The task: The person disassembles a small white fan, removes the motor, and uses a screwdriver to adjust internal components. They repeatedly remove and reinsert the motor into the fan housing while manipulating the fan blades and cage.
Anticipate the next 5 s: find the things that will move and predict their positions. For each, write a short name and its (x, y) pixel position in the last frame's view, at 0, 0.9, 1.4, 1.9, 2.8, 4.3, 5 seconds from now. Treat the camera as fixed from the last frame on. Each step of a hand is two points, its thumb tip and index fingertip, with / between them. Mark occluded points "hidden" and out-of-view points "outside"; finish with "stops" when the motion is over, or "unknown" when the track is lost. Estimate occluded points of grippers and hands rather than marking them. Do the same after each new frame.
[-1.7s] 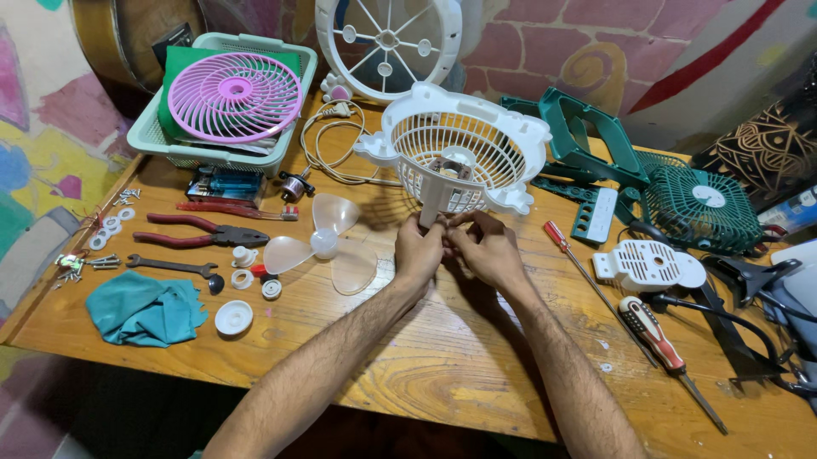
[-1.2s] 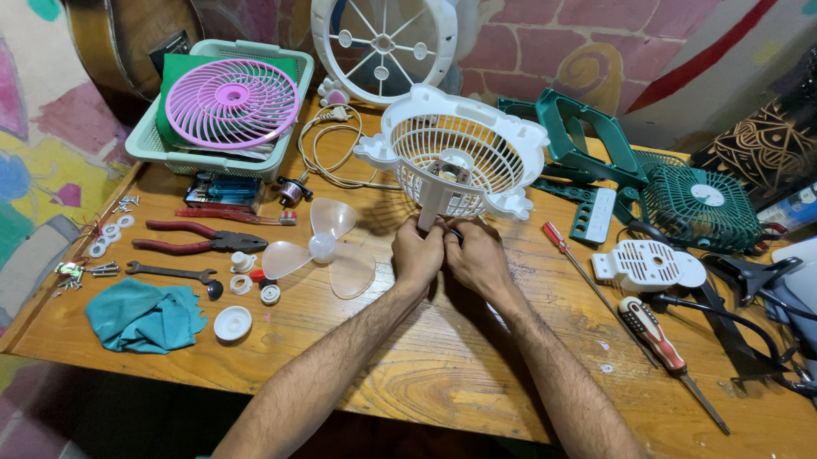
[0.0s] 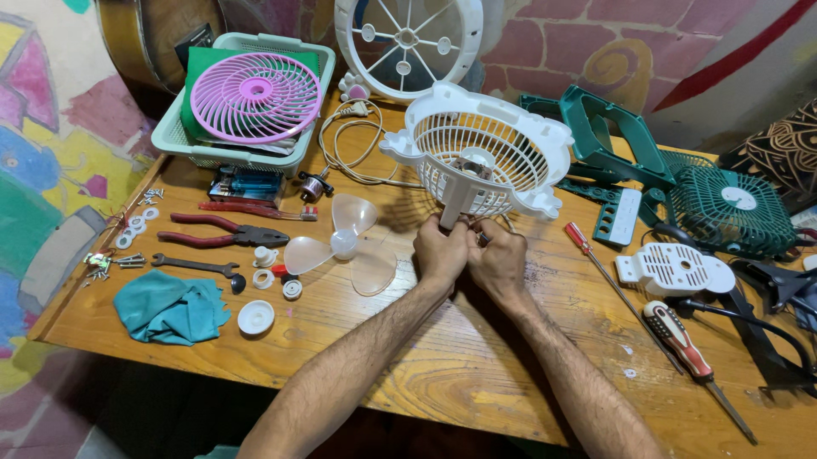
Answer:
white fan rear cage housing: (477, 156) (475, 153) (476, 152) (480, 157) (500, 176) (591, 256) (601, 279)
beige power cord with plug: (351, 143) (351, 143) (351, 143) (351, 143) (351, 143) (364, 159) (382, 172)
fan motor stator with coil and wires: (474, 168) (468, 168) (467, 167) (468, 181) (496, 203) (579, 290) (564, 298)
left hand: (464, 221)/(455, 220) (461, 220)/(457, 222) (460, 225)/(454, 220) (460, 239)/(452, 226) (502, 308)/(471, 289) (468, 260)/(464, 251) (368, 153)/(367, 144)
right hand: (472, 230)/(473, 225) (481, 241)/(481, 234) (491, 267)/(493, 249) (568, 198)/(559, 198) (597, 207)/(586, 207) (705, 328)/(688, 322) (524, 227)/(545, 195)

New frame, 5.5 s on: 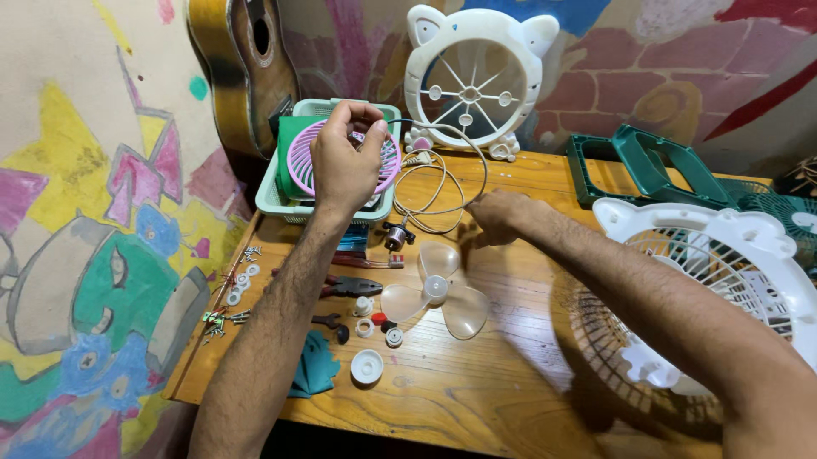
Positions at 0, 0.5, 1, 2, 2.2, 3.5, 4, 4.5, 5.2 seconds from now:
white fan rear cage housing: (709, 291) (709, 291) (709, 291) (709, 291) (709, 291) (709, 291) (709, 291) (709, 291) (707, 310)
beige power cord with plug: (434, 185) (431, 173) (441, 136) (343, 72) (346, 91) (335, 120) (347, 126) stops
fan motor stator with coil and wires: (688, 333) (678, 329) (668, 325) stops
left hand: (381, 121)/(378, 118) (346, 116)/(342, 113) (338, 98)/(338, 93) (295, 117)/(288, 104) (296, 125)/(291, 111) (278, 137)/(268, 126) (340, 151)/(333, 140) (483, 209)/(463, 174) (628, 298)/(611, 269)
right hand: (479, 250)/(472, 222) (425, 231)/(412, 203) (430, 161)/(427, 160) (359, 20)/(351, 23) (359, 34)/(350, 36) (341, 118)/(353, 90) (380, 150)/(368, 112) (500, 204)/(486, 158) (681, 311)/(662, 270)

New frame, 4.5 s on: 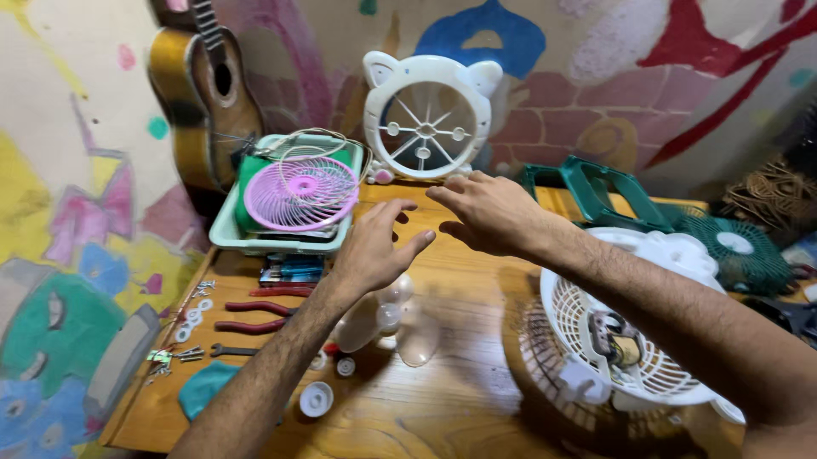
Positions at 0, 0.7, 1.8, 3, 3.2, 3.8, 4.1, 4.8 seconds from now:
white fan rear cage housing: (631, 321) (661, 330) (633, 311) (619, 302) stops
left hand: (430, 237)/(412, 206) (572, 317)/(558, 291) (574, 290)/(571, 243) (619, 345)/(617, 313) (638, 351)/(637, 329) (657, 363)/(663, 346) (636, 354)/(637, 335) (594, 319)/(600, 303)
right hand: (446, 232)/(431, 191) (616, 327)/(598, 289) (601, 322)/(617, 329) (735, 334)/(730, 321) (755, 382)/(758, 360) (745, 403)/(746, 364) (802, 380)/(812, 338) (734, 245)/(809, 190)

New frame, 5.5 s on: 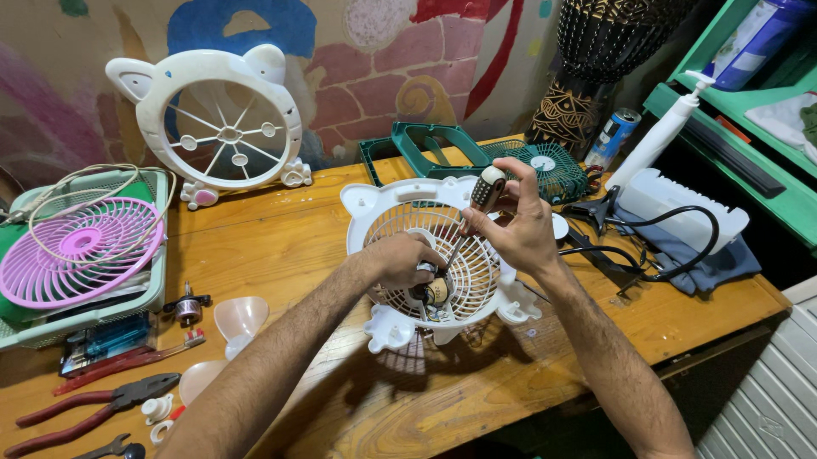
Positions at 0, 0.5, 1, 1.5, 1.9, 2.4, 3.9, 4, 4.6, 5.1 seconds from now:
screwdriver with white, red and black handle: (477, 208) (473, 212) (467, 216) (476, 207) (471, 215) (471, 207) (401, 198) (403, 200) (401, 202) (361, 196)
left hand: (429, 280)/(443, 268) (430, 281)/(443, 268) (455, 261)/(459, 239) (473, 246)/(452, 227) (476, 237)/(484, 214) (488, 246)/(478, 200) (434, 190)/(418, 208) (435, 193)/(421, 209) (435, 198)/(417, 224) (394, 184)/(391, 198)
right hand: (467, 212)/(495, 166) (463, 223)/(487, 172) (464, 212)/(467, 172) (457, 215)/(467, 178) (482, 203)/(473, 171) (463, 212)/(478, 163) (446, 274)/(452, 272) (448, 275)/(451, 271) (450, 276)/(445, 273) (429, 259)/(420, 252)

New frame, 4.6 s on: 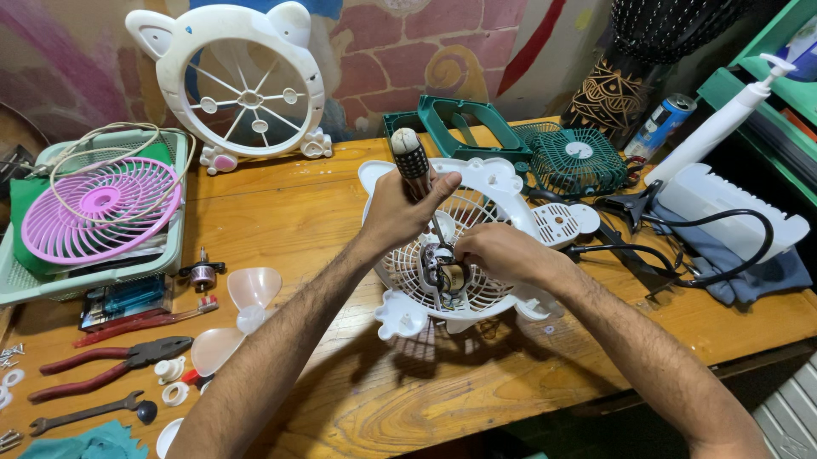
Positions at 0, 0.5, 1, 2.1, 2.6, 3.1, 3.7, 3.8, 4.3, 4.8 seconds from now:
screwdriver with white, red and black handle: (419, 182) (376, 174) (99, 233) outside outside outside (126, 291) (170, 270) (488, 208) (609, 266)
long metal motor screw: hidden (433, 245) (282, 254) outside hidden hidden hidden hidden hidden hidden
left hand: (455, 180)/(435, 206) (413, 162)/(409, 177) (159, 191)/(183, 208) outside outside outside (135, 279)/(177, 289) (187, 267)/(212, 275) (422, 280)/(408, 259) (467, 285)/(459, 266)
right hand: (465, 262)/(460, 259) (444, 244)/(435, 236) (302, 267)/(295, 259) outside outside outside (155, 306)/(166, 282) (202, 283)/(210, 263) (488, 222)/(487, 205) (599, 277)/(607, 258)

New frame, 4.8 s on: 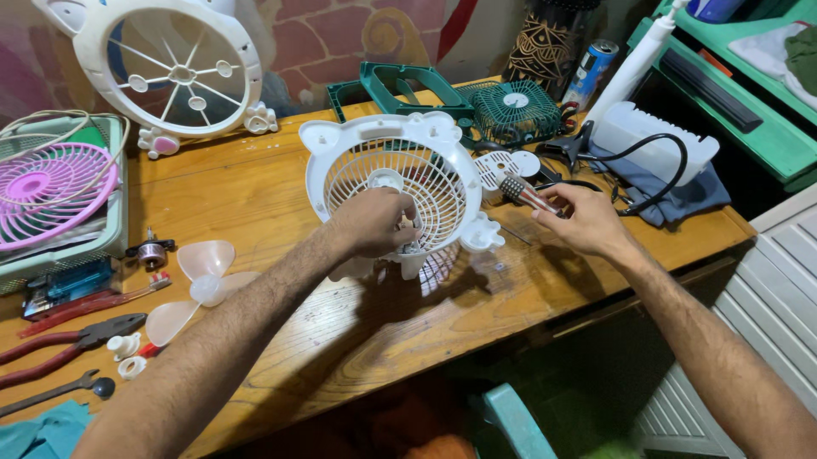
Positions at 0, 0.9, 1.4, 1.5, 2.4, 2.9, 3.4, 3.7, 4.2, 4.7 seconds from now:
screwdriver with white, red and black handle: (541, 203) (529, 224) (520, 221) (518, 221) (499, 215) (499, 215) hidden hidden hidden hidden
fan motor stator with coil and wires: (406, 235) (406, 235) (406, 235) (406, 235) (394, 229) (399, 183) (316, 131) (238, 137) (164, 192) (140, 220)
left hand: (415, 236)/(406, 220) (405, 237)/(405, 206) (384, 247)/(385, 211) (377, 245)/(380, 207) (360, 245)/(364, 196) (373, 233)/(379, 164) (309, 163)/(321, 148) (211, 172)/(222, 171) (134, 220)/(129, 233) (134, 240)/(118, 253)
right hand: (535, 216)/(543, 199) (530, 226)/(535, 206) (440, 216)/(435, 195) (425, 229)/(417, 206) (405, 243)/(394, 217) (402, 209)/(394, 172) (317, 159)/(310, 121) (235, 165)/(229, 127) (183, 208)/(186, 185) (158, 228)/(151, 210)

